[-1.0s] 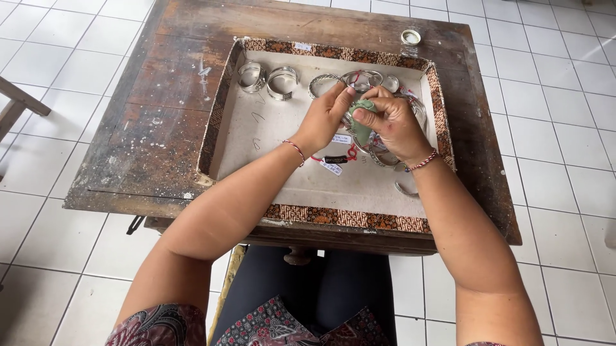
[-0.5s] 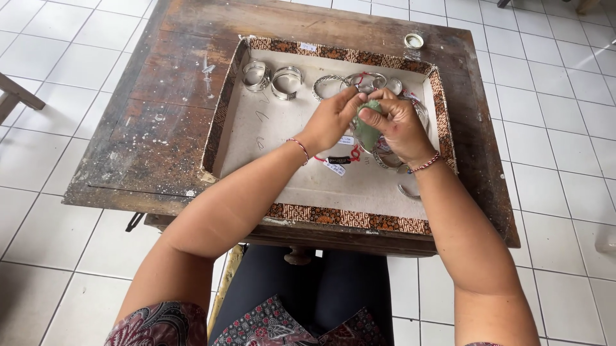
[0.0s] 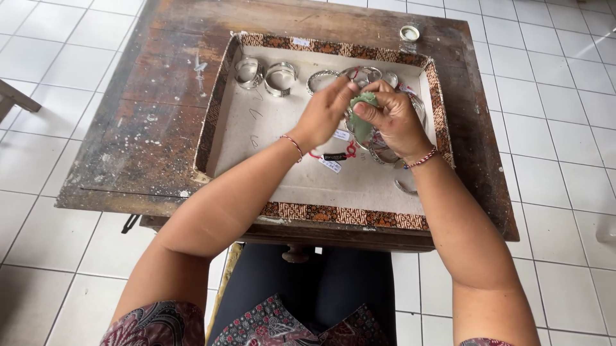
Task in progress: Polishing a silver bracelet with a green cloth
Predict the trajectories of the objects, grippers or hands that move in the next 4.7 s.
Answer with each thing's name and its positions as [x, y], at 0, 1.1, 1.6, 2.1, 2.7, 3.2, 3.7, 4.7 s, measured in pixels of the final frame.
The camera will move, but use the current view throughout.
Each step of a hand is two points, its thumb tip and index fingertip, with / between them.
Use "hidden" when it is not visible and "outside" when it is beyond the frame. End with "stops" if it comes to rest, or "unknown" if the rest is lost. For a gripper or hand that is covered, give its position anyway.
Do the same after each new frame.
left hand: [349, 85]/[354, 84] [351, 78]/[347, 73] [354, 86]/[358, 86] [357, 89]/[362, 89] [342, 74]/[343, 88] [340, 76]/[345, 88] [354, 84]/[355, 88] [358, 90]/[361, 88]
right hand: [354, 106]/[353, 110] [352, 109]/[357, 114] [353, 106]/[355, 117] [353, 102]/[359, 113] [356, 106]/[361, 110] [352, 109]/[360, 114] [353, 106]/[366, 117] [354, 101]/[356, 104]

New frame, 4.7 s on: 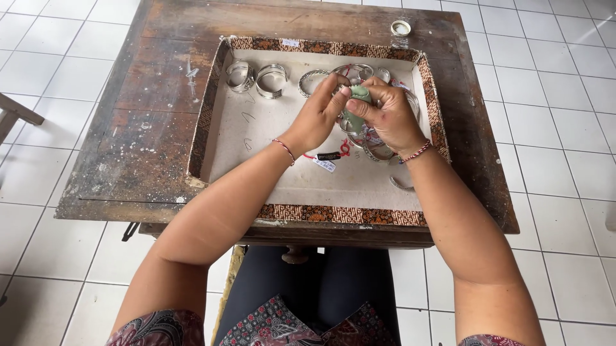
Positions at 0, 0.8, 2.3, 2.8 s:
left hand: [348, 88]/[352, 86] [348, 89]/[350, 89] [347, 80]/[349, 76] [340, 80]/[340, 76]

